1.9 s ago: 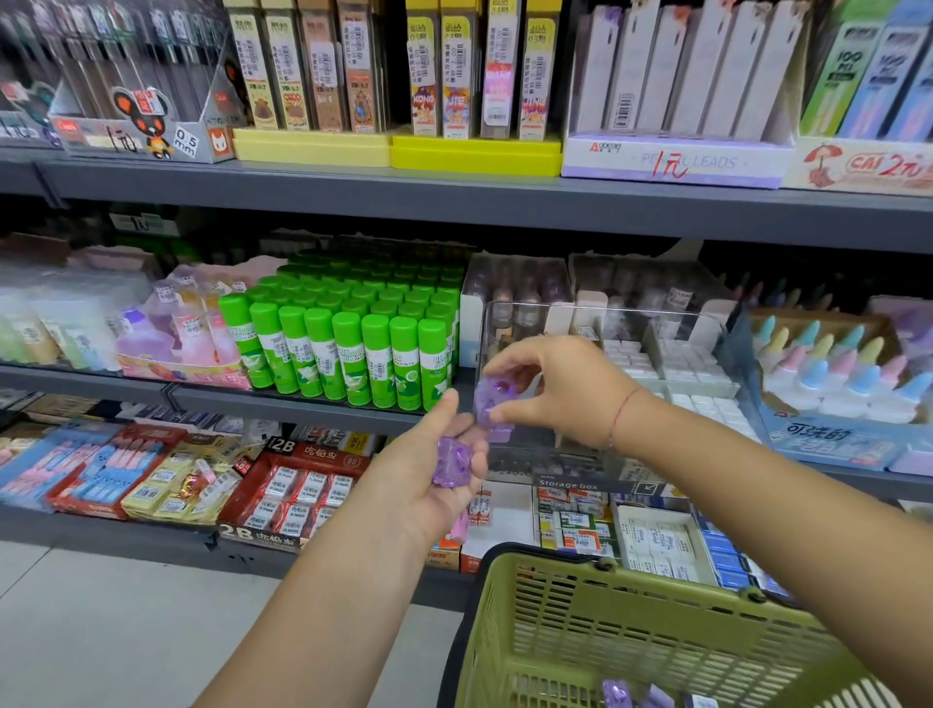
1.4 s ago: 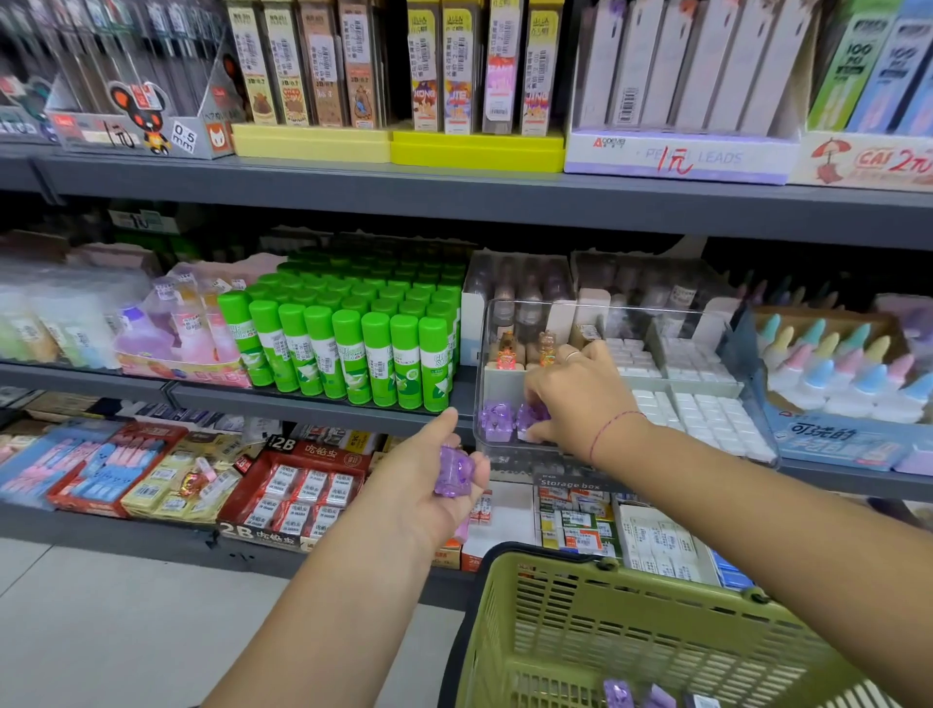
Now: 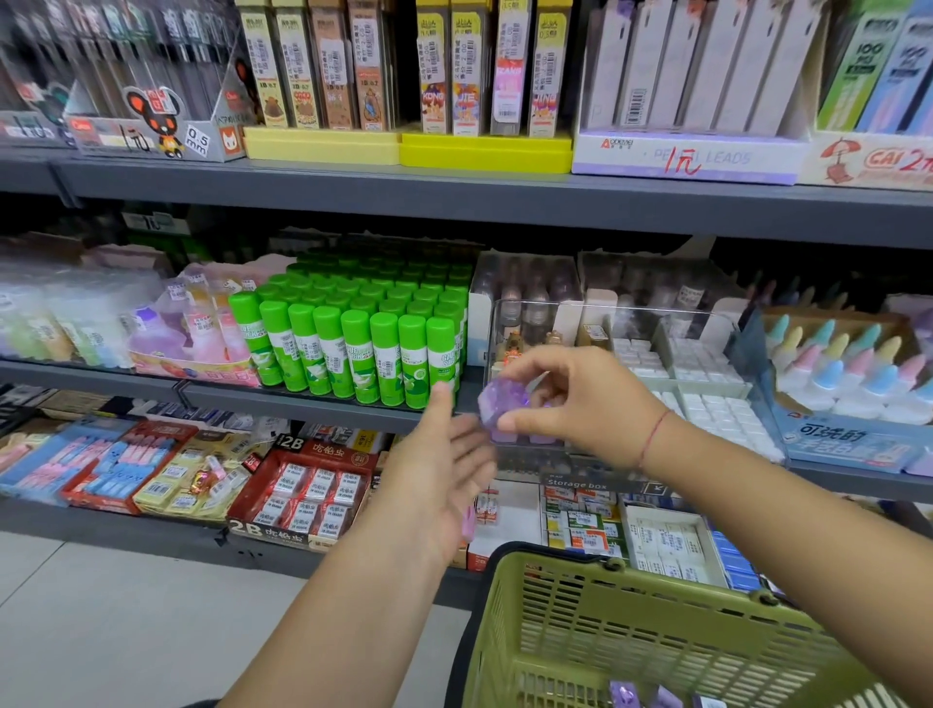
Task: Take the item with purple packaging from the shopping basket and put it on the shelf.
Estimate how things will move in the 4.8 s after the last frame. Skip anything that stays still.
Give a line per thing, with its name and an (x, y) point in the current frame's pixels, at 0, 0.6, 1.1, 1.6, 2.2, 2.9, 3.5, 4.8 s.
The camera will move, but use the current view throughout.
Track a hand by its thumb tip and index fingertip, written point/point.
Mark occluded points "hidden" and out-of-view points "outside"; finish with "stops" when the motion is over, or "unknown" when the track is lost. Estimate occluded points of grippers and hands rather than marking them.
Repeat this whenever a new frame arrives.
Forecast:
purple pencil sharpener: (503, 403) (501, 424) stops
purple pencil sharpener: (710, 702) (710, 702) (710, 702) (710, 702) outside (669, 695) (637, 630) (546, 424)
purple pencil sharpener: (666, 699) (666, 699) (666, 699) (666, 699) (666, 699) (642, 694) (657, 675) (470, 425)
purple pencil sharpener: (624, 695) (624, 695) (624, 695) (624, 695) (624, 695) (613, 694) (619, 681) (463, 459)
left hand: (452, 389)/(490, 418) (458, 408)/(499, 429) (458, 411)/(495, 431) (491, 601)/(479, 601) (483, 610)/(478, 624) (480, 611)/(475, 620) (639, 601)/(656, 625) (474, 397)/(476, 412)
right hand: (493, 426)/(494, 386) (511, 428)/(509, 428) (517, 419)/(534, 449) (700, 670)/(692, 676) outside/(693, 693) (593, 700)/(634, 687) outside/(595, 606) (545, 440)/(524, 403)

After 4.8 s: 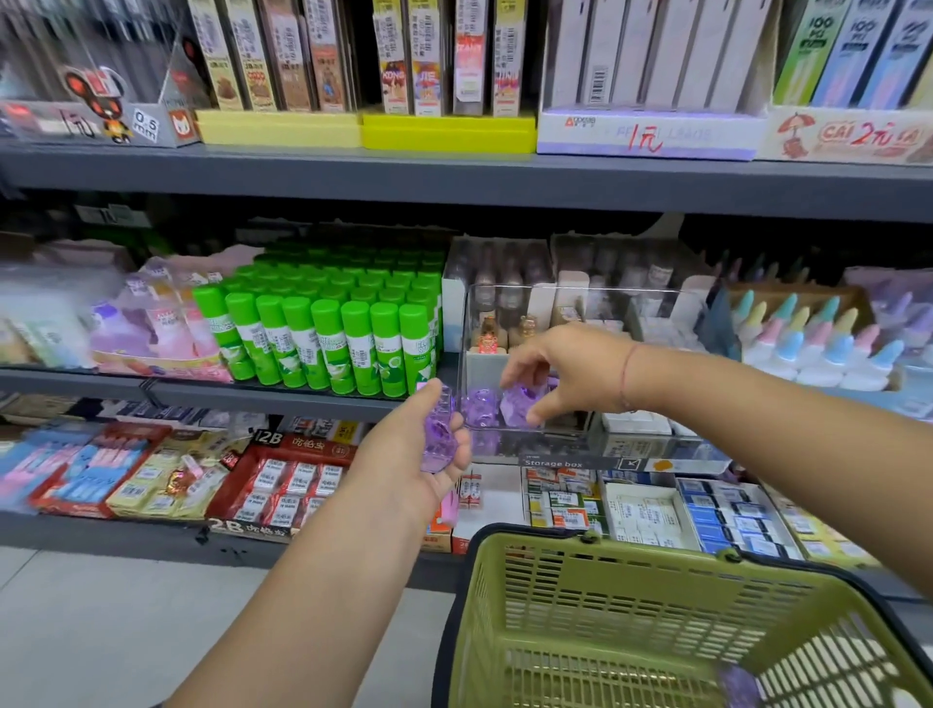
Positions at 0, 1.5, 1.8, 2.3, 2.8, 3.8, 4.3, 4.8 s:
purple pencil sharpener: (442, 409) (504, 398) (530, 398) (534, 380) (562, 407) (573, 438) stops
purple pencil sharpener: (437, 444) (481, 440) (500, 451) (488, 446) (454, 455) (439, 433) (484, 389) (485, 391)
left hand: (448, 382)/(451, 397) (497, 354)/(526, 398) (519, 354)/(559, 415) (502, 357)/(536, 405) (458, 391)/(460, 417) (419, 372)/(445, 399) (453, 342)/(503, 363) (461, 395)/(474, 401)
right hand: (521, 422)/(499, 387) (508, 395)/(473, 343) (534, 424)/(504, 374) (532, 388)/(530, 357) (545, 401)/(576, 399) (520, 375)/(535, 403) (476, 411)/(462, 359) (479, 397)/(480, 363)

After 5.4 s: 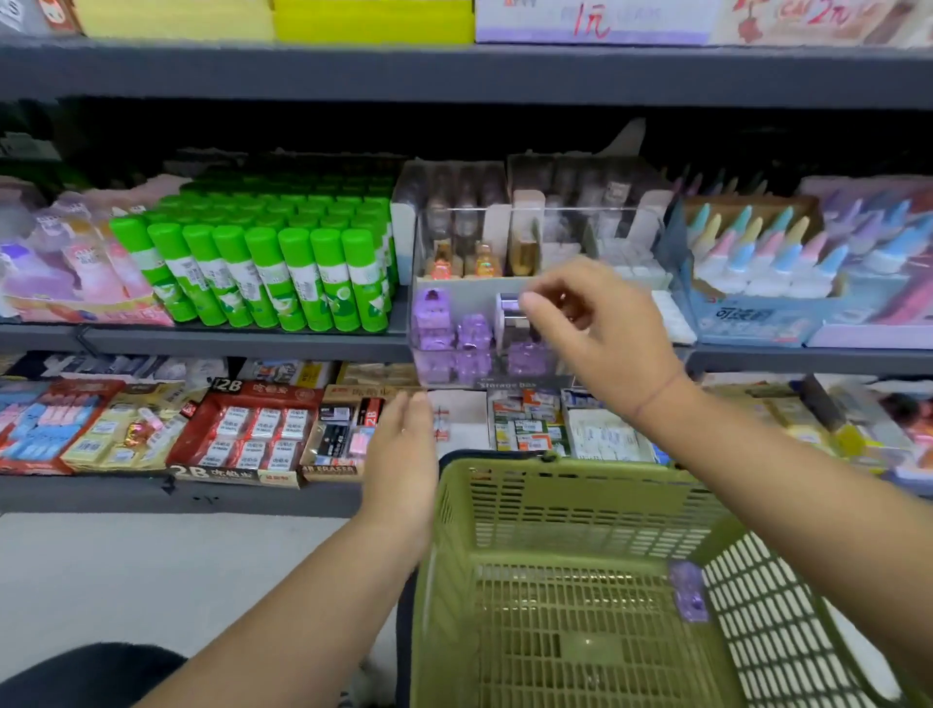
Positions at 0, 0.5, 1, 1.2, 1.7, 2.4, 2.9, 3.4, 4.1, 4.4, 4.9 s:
purple pencil sharpener: (685, 577) (689, 578) (675, 576) (627, 575) (557, 433) (512, 288) (469, 290) (467, 294) hidden hidden hidden
purple pencil sharpener: (691, 604) (685, 606) (651, 613) (636, 615) (558, 488) (378, 340) (370, 341) (390, 336) (427, 291) (429, 282) (426, 312)
left hand: (416, 392)/(423, 387) (438, 522)/(418, 482) (439, 525)/(433, 492) (441, 529)/(417, 490) (555, 402)/(571, 414) (401, 312)/(426, 346) (390, 334)/(402, 335) (407, 329)/(411, 333) (427, 293)/(449, 310) (411, 295)/(430, 309) (417, 339)/(432, 351)
right hand: (525, 296)/(523, 301) (671, 592)/(694, 561) (668, 582)/(683, 578) (620, 577)/(629, 572) (524, 444)/(528, 412) (505, 322)/(503, 260) (465, 317)/(454, 267) (459, 319)/(462, 284) (435, 326)/(437, 276) (444, 312)/(432, 267) (435, 338)/(436, 306)

